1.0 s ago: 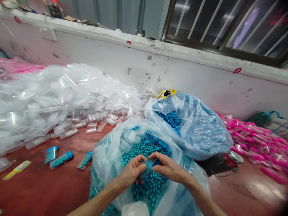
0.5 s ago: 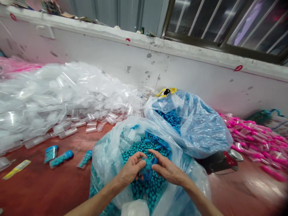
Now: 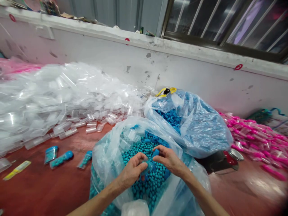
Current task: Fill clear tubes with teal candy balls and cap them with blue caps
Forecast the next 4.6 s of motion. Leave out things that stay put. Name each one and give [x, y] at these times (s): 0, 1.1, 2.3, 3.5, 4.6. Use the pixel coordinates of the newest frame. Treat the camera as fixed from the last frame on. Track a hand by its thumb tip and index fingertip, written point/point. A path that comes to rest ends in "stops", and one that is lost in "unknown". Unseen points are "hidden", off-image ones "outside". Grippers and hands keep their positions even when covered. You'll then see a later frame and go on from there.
clear tube of teal candy: [145, 170] [146, 169] [145, 165] [145, 168] [87, 157]
blue cap: [155, 154] [148, 161] [147, 156] [145, 162] [92, 153]
left hand: [149, 164]/[146, 163] [149, 163]/[149, 155] [149, 159]/[147, 154] [148, 165]/[147, 161] [100, 149]/[99, 138]
right hand: [153, 160]/[150, 154] [152, 164]/[147, 158] [142, 187]/[149, 150] [143, 184]/[144, 159] [152, 167]/[147, 165]

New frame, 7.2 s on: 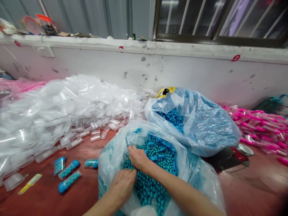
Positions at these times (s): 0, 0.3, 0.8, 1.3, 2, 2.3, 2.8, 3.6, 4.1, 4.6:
clear tube of teal candy: [131, 144] [144, 161] [144, 170] [160, 170] [160, 166] [150, 168] [148, 174] [145, 172] [149, 178] [152, 179]
blue cap: hidden hidden hidden hidden hidden hidden [165, 165] [161, 158] [155, 165] [154, 169]
left hand: [132, 178]/[135, 179] [138, 169]/[145, 156] [145, 174]/[146, 171] [165, 175]/[164, 171] [166, 167]/[165, 168] [156, 168]/[153, 167] [152, 168]/[151, 167] [149, 167]/[149, 165] [155, 174]/[155, 166] [156, 172]/[156, 165]
right hand: [132, 155]/[129, 152] [145, 166]/[141, 166] [165, 156]/[163, 148] [168, 164]/[163, 161] [167, 174]/[163, 165] [179, 177]/[173, 175] [169, 173]/[166, 168] [162, 164]/[160, 160] [159, 170]/[152, 166] [162, 173]/[155, 170]

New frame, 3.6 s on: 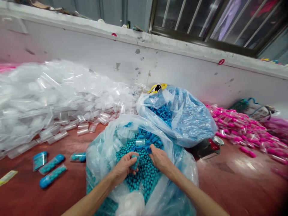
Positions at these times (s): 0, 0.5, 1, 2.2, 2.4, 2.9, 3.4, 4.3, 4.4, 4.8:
clear tube of teal candy: [135, 163] [138, 167] [140, 168] [143, 167] [143, 167] [145, 170] [144, 170] [143, 171] [143, 170] [140, 174]
blue cap: [149, 149] [144, 156] [143, 159] [146, 161] [146, 161] [147, 164] [146, 166] [144, 165] [146, 165] [143, 165]
left hand: [139, 157]/[139, 156] [143, 164]/[143, 157] [145, 162]/[145, 155] [148, 163]/[147, 153] [149, 164]/[148, 153] [149, 180]/[148, 155] [145, 179]/[148, 156] [148, 170]/[147, 165] [149, 170]/[148, 164] [145, 169]/[145, 163]
right hand: [150, 155]/[149, 152] [147, 160]/[141, 157] [150, 162]/[143, 160] [152, 165]/[148, 169] [152, 165]/[148, 170] [152, 168]/[148, 171] [152, 170]/[151, 177] [150, 169]/[147, 171] [151, 170]/[148, 169] [154, 166]/[150, 161]

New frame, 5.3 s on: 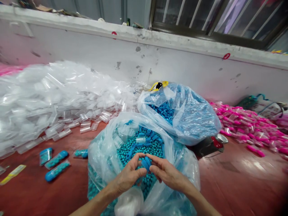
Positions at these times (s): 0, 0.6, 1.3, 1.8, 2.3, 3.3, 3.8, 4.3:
clear tube of teal candy: [142, 169] [142, 167] [143, 168] [142, 169] [88, 148] [69, 151] stops
blue cap: [144, 163] [143, 162] [143, 163] [142, 163] [93, 144] [69, 146] stops
clear tube of teal candy: [141, 140] [141, 140] [141, 140] [141, 140] [141, 140] [139, 138] [137, 146] [147, 154]
left hand: [148, 169]/[147, 158] [148, 164]/[146, 158] [147, 166]/[148, 164] [147, 164]/[146, 162] [96, 146]/[95, 140] [139, 142]/[142, 140] [137, 149]/[138, 147] [154, 147]/[151, 149]
right hand: [149, 168]/[143, 157] [137, 192]/[144, 156] [137, 186]/[145, 159] [137, 185]/[140, 162] [147, 168]/[144, 159] [147, 147]/[144, 147] [157, 146]/[156, 147] [157, 144]/[157, 145]

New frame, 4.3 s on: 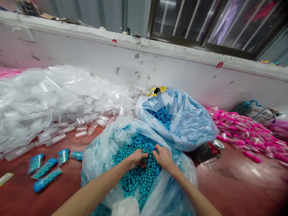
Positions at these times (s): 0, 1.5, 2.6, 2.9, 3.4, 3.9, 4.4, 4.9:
clear tube of teal candy: [144, 160] [142, 164] [140, 168] [139, 168] [140, 164] [139, 167] [76, 157] [68, 165]
blue cap: [153, 148] [147, 154] [141, 160] [141, 161] [141, 157] [138, 159] [79, 151] [69, 158]
left hand: [151, 153]/[148, 156] [145, 160]/[144, 159] [144, 162]/[143, 158] [142, 164]/[142, 153] [144, 162]/[145, 153] [142, 161]/[143, 159] [79, 152]/[79, 146] [106, 153]/[109, 142]
right hand: [155, 150]/[154, 151] [151, 157]/[146, 152] [148, 158]/[151, 153] [149, 157]/[150, 144] [136, 177]/[140, 152] [134, 181]/[137, 155] [125, 165]/[122, 157] [126, 154]/[121, 144]

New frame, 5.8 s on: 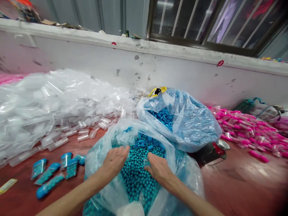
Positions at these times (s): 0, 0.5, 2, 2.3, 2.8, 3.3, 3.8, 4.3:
clear tube of teal candy: [147, 162] [143, 172] [143, 160] [139, 164] [133, 165] [133, 167] [134, 165] [131, 168]
blue cap: hidden hidden hidden hidden hidden [143, 153] [151, 153] [151, 157]
left hand: [124, 155]/[128, 151] [140, 183]/[146, 168] [144, 164]/[142, 160] [143, 159]/[141, 161] [136, 158]/[135, 162] [136, 159]/[134, 163] [137, 160]/[136, 160] [134, 163]/[135, 161]
right hand: [146, 168]/[147, 163] [144, 179]/[140, 174] [145, 168]/[140, 158] [143, 167]/[140, 160] [147, 159]/[146, 159] [148, 154]/[147, 153] [150, 155]/[152, 156] [153, 159]/[154, 158]

